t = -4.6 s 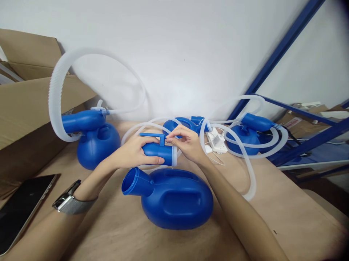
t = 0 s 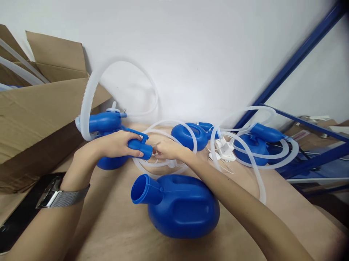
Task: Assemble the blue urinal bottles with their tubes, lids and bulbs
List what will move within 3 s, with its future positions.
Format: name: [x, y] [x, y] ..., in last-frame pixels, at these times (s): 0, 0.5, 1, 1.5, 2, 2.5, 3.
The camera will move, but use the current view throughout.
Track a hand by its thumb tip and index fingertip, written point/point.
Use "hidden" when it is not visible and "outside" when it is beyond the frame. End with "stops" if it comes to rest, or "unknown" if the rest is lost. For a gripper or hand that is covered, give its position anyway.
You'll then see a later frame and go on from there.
small blue receiver bulb with handle: [140, 148] [139, 149] [143, 143] [155, 137] [163, 142] [166, 143] [170, 146]
white sealing ring: hidden hidden [165, 133] [183, 138] [199, 144] [203, 145] [201, 148]
left hand: [146, 153]/[144, 141] [145, 155]/[144, 142] [150, 149]/[148, 135] [168, 145]/[159, 126] [173, 149]/[168, 133] [179, 151]/[170, 132] [181, 156]/[172, 137]
right hand: [154, 156]/[155, 155] [151, 164]/[149, 161] [163, 140]/[158, 126] [178, 144]/[173, 125] [198, 138]/[180, 130] [193, 151]/[178, 127] [179, 156]/[180, 127]

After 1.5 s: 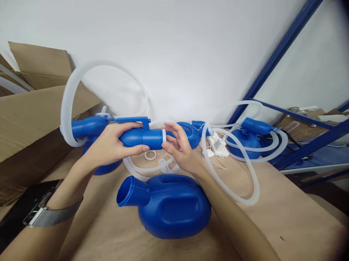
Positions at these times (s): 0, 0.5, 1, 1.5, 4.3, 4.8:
small blue receiver bulb with handle: [141, 138] [149, 142] [150, 142] [153, 145] [133, 179] [133, 179]
large blue urinal bottle: [172, 206] [172, 206] [172, 206] [172, 206] [180, 201] [185, 196]
white sealing ring: [164, 136] [178, 140] [181, 141] [180, 144] hidden [136, 190]
white sealing ring: [151, 154] hidden hidden hidden [133, 168] [146, 177]
left hand: [152, 145]/[145, 126] [158, 148]/[153, 132] [162, 149]/[154, 132] [163, 154]/[156, 136] [138, 175]/[145, 162] [153, 183]/[154, 178]
right hand: [160, 142]/[158, 124] [177, 135]/[162, 129] [170, 147]/[161, 126] [157, 154]/[160, 125] [167, 212]/[148, 176] [170, 203]/[159, 172]

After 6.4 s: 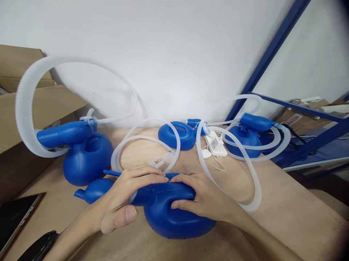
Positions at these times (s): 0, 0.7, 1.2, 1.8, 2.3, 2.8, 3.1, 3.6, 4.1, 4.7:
small blue receiver bulb with handle: [99, 191] [99, 191] [100, 202] [68, 157] [92, 140] [132, 142] [126, 145] [130, 150] [122, 149] [122, 154]
large blue urinal bottle: [178, 206] [178, 213] [173, 220] [161, 219] stops
translucent lid with strap: [168, 157] [168, 157] [168, 157] [168, 159] [167, 136] [171, 141] [179, 138] [193, 140] [189, 139] [180, 152]
white sealing ring: [118, 205] [118, 205] [117, 195] [122, 143] [134, 136] [162, 142] [169, 138] hidden hidden hidden
white sealing ring: [133, 196] [113, 208] stops
left hand: [136, 222]/[165, 179] [119, 181]/[130, 170] [92, 201]/[118, 177] [113, 156]/[120, 131] [128, 151]/[133, 124] [144, 154]/[153, 146] [143, 152]/[136, 131] [157, 165]/[145, 125] [151, 170]/[138, 122] [142, 168]/[134, 135]
right hand: [167, 206]/[166, 182] [168, 203]/[167, 184] [165, 209]/[166, 187] [165, 163]/[160, 155] [164, 130]/[159, 125] [146, 139]/[149, 124] [160, 132]/[160, 116] [163, 138]/[170, 108] [162, 141]/[178, 91] [167, 137]/[165, 147]

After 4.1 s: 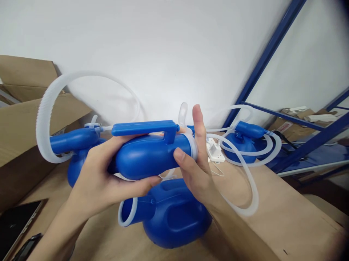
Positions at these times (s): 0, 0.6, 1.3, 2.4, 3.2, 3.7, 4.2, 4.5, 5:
small blue receiver bulb with handle: [151, 155] [146, 159] [149, 164] [152, 155] [146, 159] stops
translucent lid with strap: [193, 146] [185, 158] [188, 165] [185, 157] [159, 159] [160, 156] stops
left hand: [163, 173]/[152, 132] [154, 172]/[146, 142] [154, 177]/[153, 144] [156, 167]/[153, 138] [149, 153]/[143, 155] [144, 169]/[139, 157] [124, 184]/[135, 159] [135, 172]/[137, 157] unknown
right hand: [171, 148]/[184, 107] [174, 144]/[174, 153] [173, 141]/[174, 134] [174, 139]/[168, 132] [169, 167]/[164, 158] [170, 160]/[170, 149] [170, 161]/[171, 156] [167, 151]/[167, 143] [160, 164]/[156, 152]

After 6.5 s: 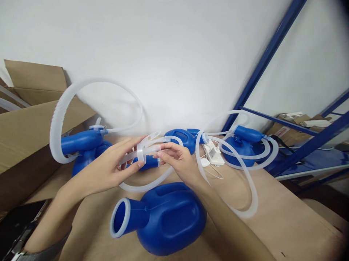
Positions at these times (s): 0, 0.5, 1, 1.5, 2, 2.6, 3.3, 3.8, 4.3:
large blue urinal bottle: [169, 219] [169, 219] [178, 201] [180, 204] [183, 208] [182, 208] [174, 213] [170, 215] [171, 216]
translucent corrugated tube with cap: [136, 154] [118, 155] [125, 187] [135, 188] [133, 191] [133, 191] [120, 175] [117, 176] [109, 188]
left hand: [146, 160]/[149, 137] [130, 162]/[132, 137] [108, 190]/[122, 175] [139, 196]/[147, 175] [140, 202]/[150, 186] [144, 207]/[151, 183] [142, 193]/[125, 193] [142, 194]/[121, 203] [122, 218]/[126, 197]
right hand: [155, 152]/[157, 150] [153, 185]/[145, 166] [187, 188]/[174, 182] [189, 191]/[177, 170] [173, 204]/[166, 188] [170, 204]/[164, 185] [159, 204]/[155, 185] [154, 207]/[151, 188] [155, 205]/[152, 187]

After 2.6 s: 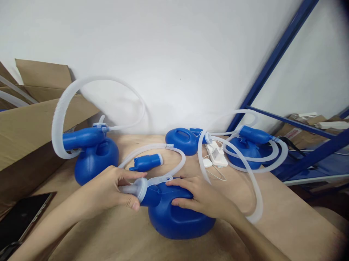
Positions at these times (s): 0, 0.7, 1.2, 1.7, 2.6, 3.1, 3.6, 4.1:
large blue urinal bottle: [179, 209] [171, 213] [166, 215] [168, 215] [165, 218] [165, 219] [165, 220] [165, 223]
translucent corrugated tube with cap: [130, 188] [118, 172] [114, 173] [108, 185] [104, 198] [109, 187] [114, 175] [114, 174]
left hand: [141, 206]/[150, 182] [140, 191]/[124, 190] [139, 192]/[119, 201] [119, 215]/[124, 195] [127, 211]/[120, 176] unknown
right hand: [168, 204]/[163, 184] [157, 203]/[154, 184] [151, 206]/[150, 187] [153, 204]/[151, 186] [152, 214]/[149, 181] [153, 214]/[141, 198] [153, 215]/[141, 204] [153, 215]/[139, 206]

